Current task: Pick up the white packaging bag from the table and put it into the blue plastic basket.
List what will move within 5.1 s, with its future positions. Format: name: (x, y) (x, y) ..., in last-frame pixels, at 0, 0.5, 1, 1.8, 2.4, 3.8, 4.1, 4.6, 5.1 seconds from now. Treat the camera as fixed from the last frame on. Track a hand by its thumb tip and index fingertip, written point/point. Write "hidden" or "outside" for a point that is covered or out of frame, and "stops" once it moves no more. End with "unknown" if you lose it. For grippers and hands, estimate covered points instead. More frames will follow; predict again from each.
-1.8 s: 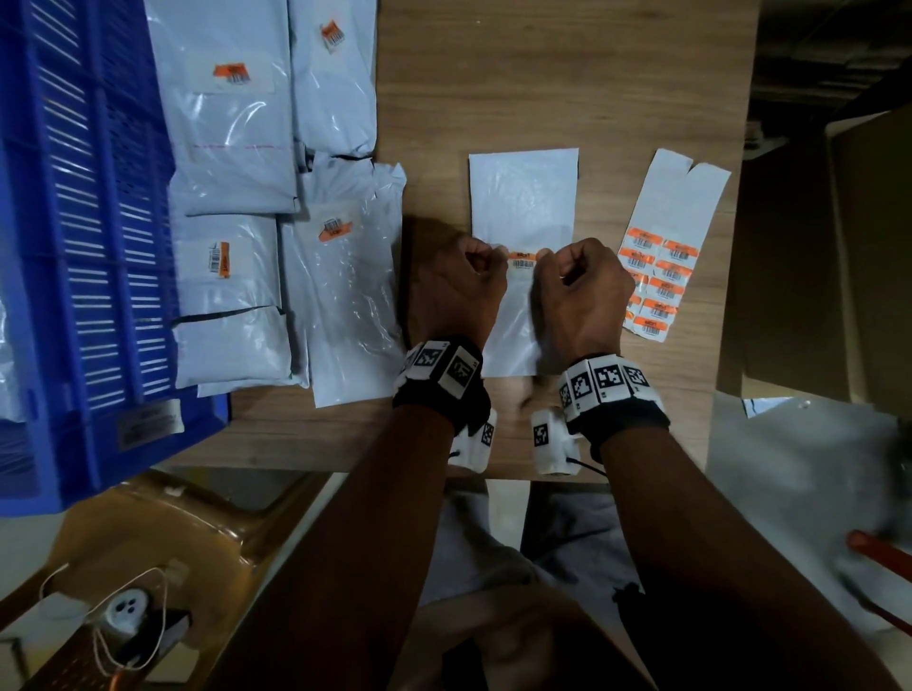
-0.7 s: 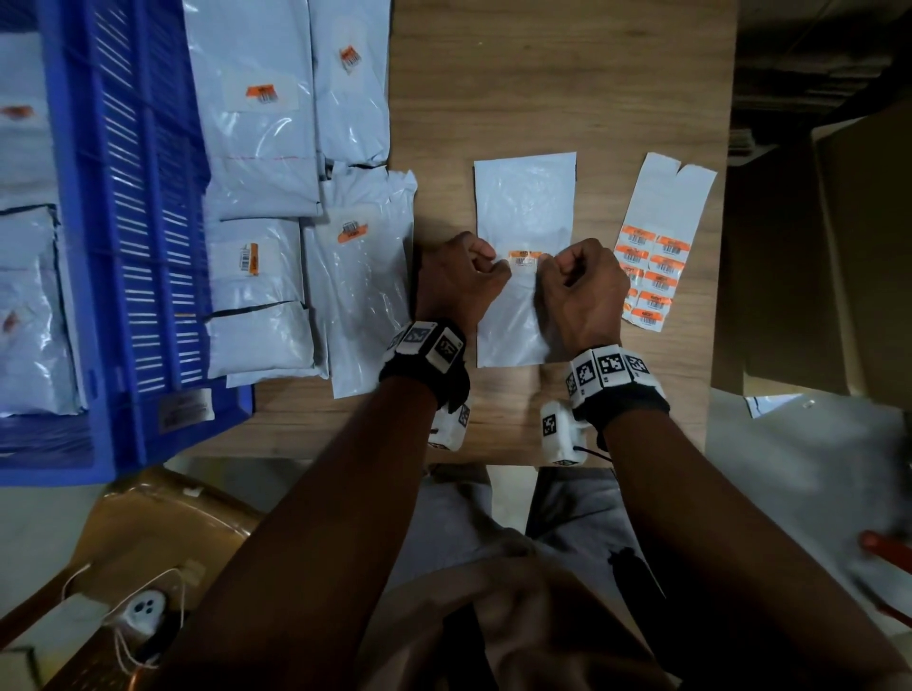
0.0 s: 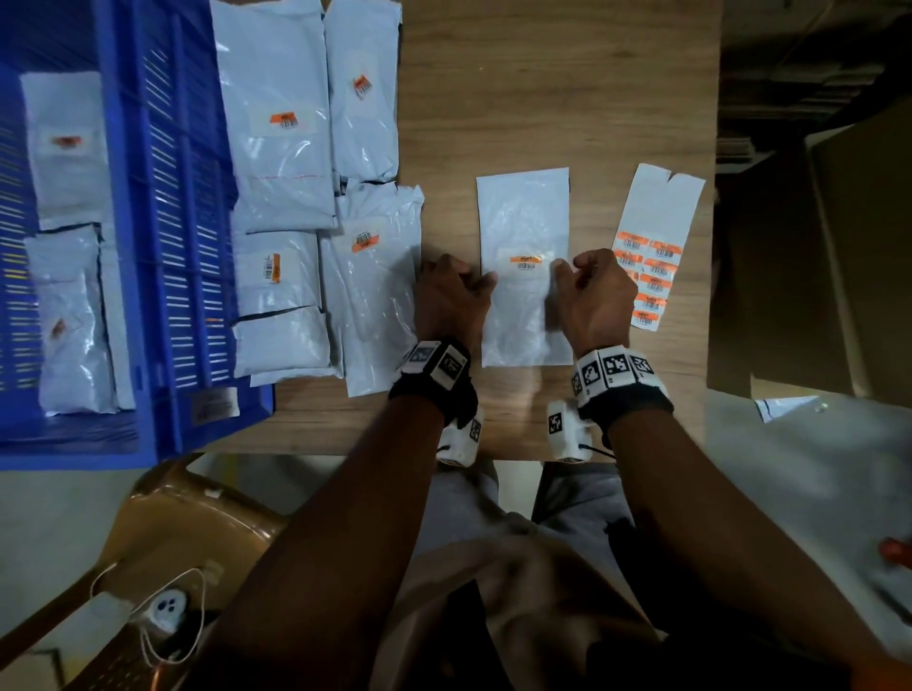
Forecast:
flat white packaging bag: (524, 266) (531, 266) (582, 233) outside (79, 141) (121, 138) stops
left hand: (492, 274)/(469, 274) (490, 276)/(486, 276) (518, 230)/(506, 249) outside (54, 159)/(39, 159) (89, 92)/(109, 88) outside (196, 80)/(210, 68) (253, 187)/(234, 174)
right hand: (563, 256)/(576, 262) (561, 255)/(568, 269) (648, 232)/(674, 206) outside (81, 88)/(111, 71) (96, 253)/(141, 194) outside/(2, 159) (290, 169)/(289, 178) (349, 181)/(342, 184)

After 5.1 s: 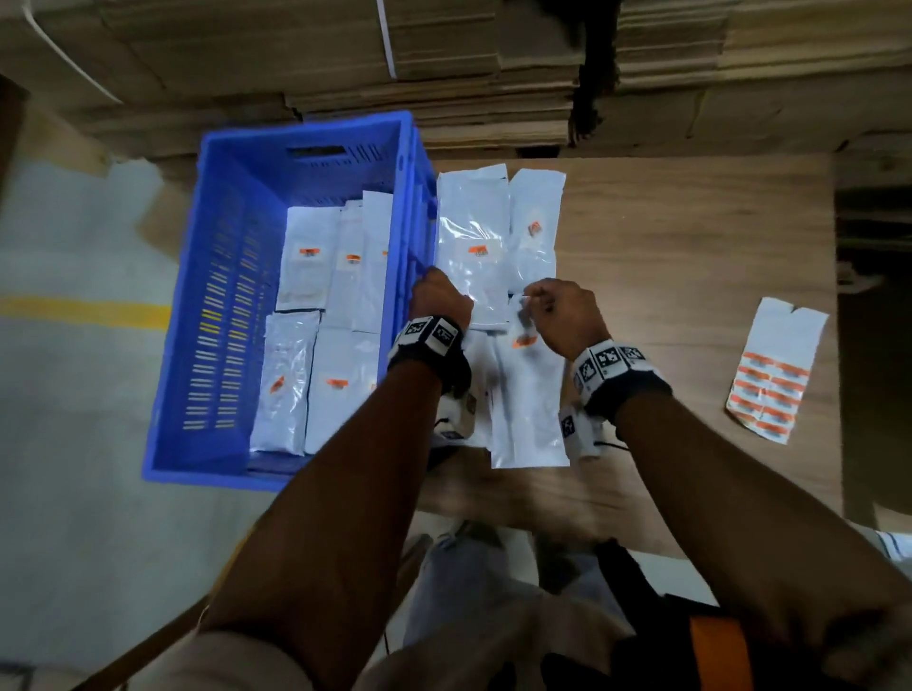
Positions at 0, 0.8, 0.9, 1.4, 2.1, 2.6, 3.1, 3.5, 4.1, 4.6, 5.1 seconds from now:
glossy white packaging bag: (475, 252) (591, 286) (618, 310) (648, 361) (646, 365) stops
small worn orange barcode sticker: (477, 251) (596, 287) (623, 310) (650, 357) (649, 363) stops
left hand: (454, 298)/(438, 287) (564, 333)/(554, 332) (593, 356)/(580, 360) (628, 404)/(616, 398) (616, 334)/(624, 334) (618, 332)/(622, 331) (617, 342)/(638, 308) (608, 345)/(631, 308) (619, 348)/(622, 324) (617, 355)/(620, 332) (620, 351)/(622, 342)
right hand: (530, 300)/(520, 300) (611, 352)/(616, 334) (648, 373)/(650, 354) (681, 416)/(682, 402) (681, 371)/(676, 379) (662, 371)/(666, 380) (662, 379)/(664, 384) (660, 378)/(663, 382) (657, 379)/(660, 377) (656, 371)/(653, 374) (651, 363)/(648, 373)

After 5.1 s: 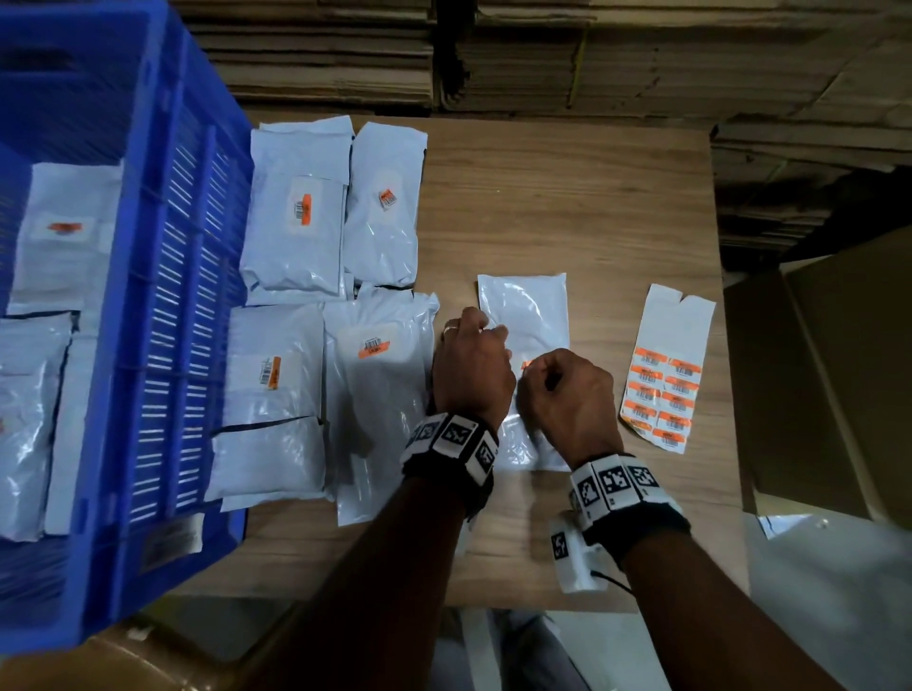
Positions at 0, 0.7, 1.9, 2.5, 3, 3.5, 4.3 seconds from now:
small worn orange barcode sticker: (526, 365) hidden hidden (539, 368) (552, 371) (567, 375) (601, 386)
left hand: (500, 352)/(502, 341) (497, 339)/(502, 334) (499, 336)/(502, 330) (502, 339)/(502, 332) (500, 337)/(504, 330) (498, 343)/(502, 333) (518, 376)/(512, 327)
right hand: (535, 366)/(532, 379) (524, 362)/(528, 377) (532, 367)/(538, 371) (546, 372)/(547, 375) (558, 379)/(570, 379) (575, 377)/(576, 382) (614, 393)/(601, 377)

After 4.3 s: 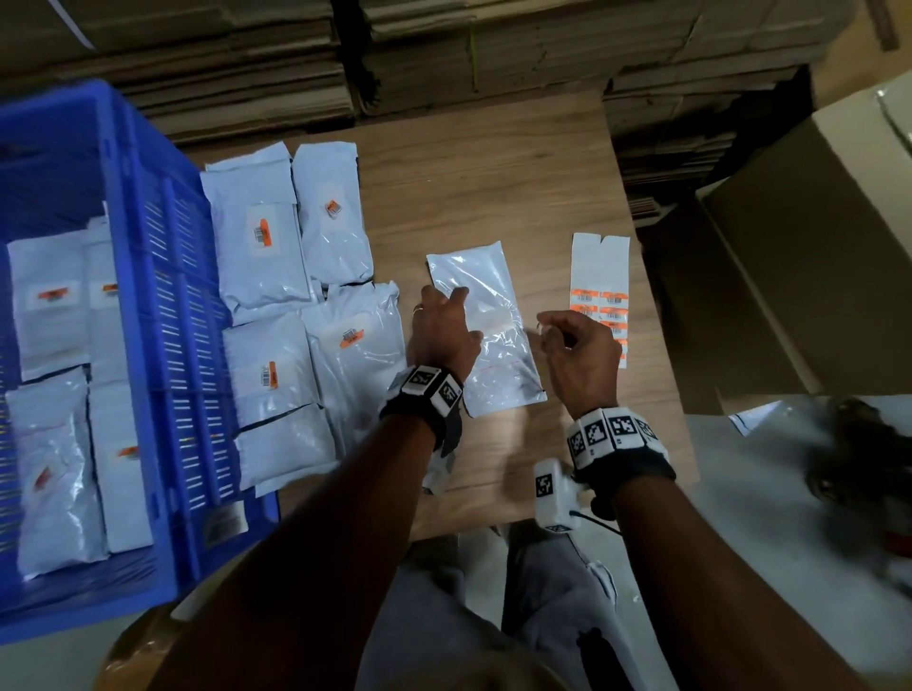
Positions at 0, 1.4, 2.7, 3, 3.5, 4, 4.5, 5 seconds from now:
small worn orange barcode sticker: (542, 326) (687, 269) (708, 241) hidden hidden hidden hidden hidden
left hand: (476, 334)/(464, 295) (625, 266)/(605, 238) (618, 269)/(590, 243) (618, 269)/(589, 242) (616, 269)/(588, 243) (620, 256)/(595, 239) (587, 289)/(598, 274) (602, 275)/(619, 261)
right hand: (553, 329)/(540, 319) (696, 276)/(681, 268) (719, 242)/(709, 231) (716, 243)/(704, 232) (717, 232)/(704, 224) (695, 247)/(681, 251) (642, 307)/(643, 299) (643, 296)/(638, 287)

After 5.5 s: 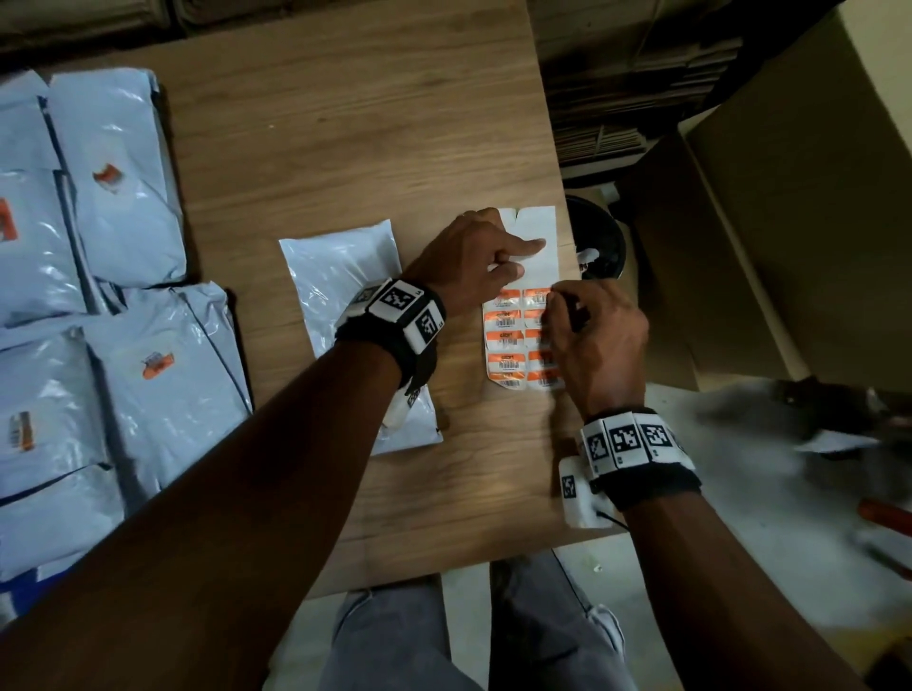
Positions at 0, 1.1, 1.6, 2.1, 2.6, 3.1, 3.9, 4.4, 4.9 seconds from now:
fresh orange barcode sticker: (536, 298) (536, 298) (535, 296) (534, 309) (552, 313) (499, 305) (369, 368) (371, 334) (367, 336)
left hand: (515, 267)/(537, 238) (516, 267)/(536, 239) (511, 266)/(538, 237) (512, 265)/(537, 235) (519, 261)/(527, 250) (470, 300)/(464, 314) (340, 375)/(342, 383) (341, 335)/(348, 338) (344, 346)/(346, 365)
right hand: (561, 292)/(555, 289) (563, 296)/(564, 293) (541, 322)/(557, 305) (545, 328)/(559, 314) (580, 316)/(575, 317) (527, 309)/(528, 305) (385, 369)/(396, 345) (394, 332)/(412, 315) (385, 332)/(410, 314)

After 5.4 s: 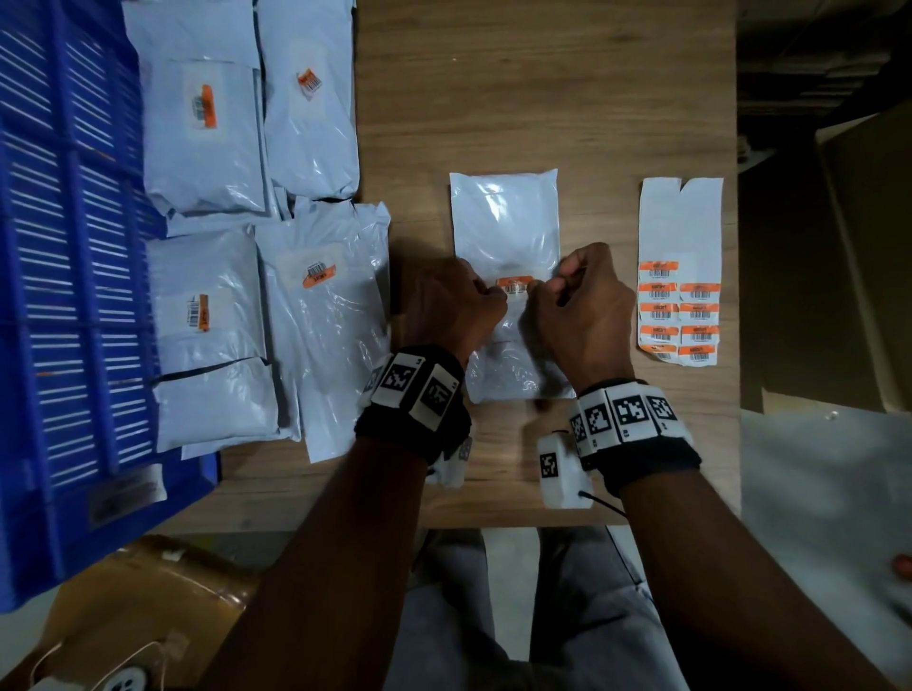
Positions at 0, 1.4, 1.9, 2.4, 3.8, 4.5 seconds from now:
glossy white packaging bag: (510, 285) (510, 285) (510, 285) (510, 285) (555, 265) outside
fresh orange barcode sticker: (516, 285) (512, 284) (514, 285) (514, 285) (564, 254) outside
left hand: (496, 285)/(487, 298) (491, 263)/(477, 285) (495, 280)/(478, 290) (489, 269)/(472, 288) (481, 247)/(469, 267) outside
right hand: (552, 282)/(564, 275) (544, 272)/(564, 272) (546, 279)/(566, 270) (549, 271)/(567, 270) (601, 261)/(612, 252) (78, 274)/(121, 276)

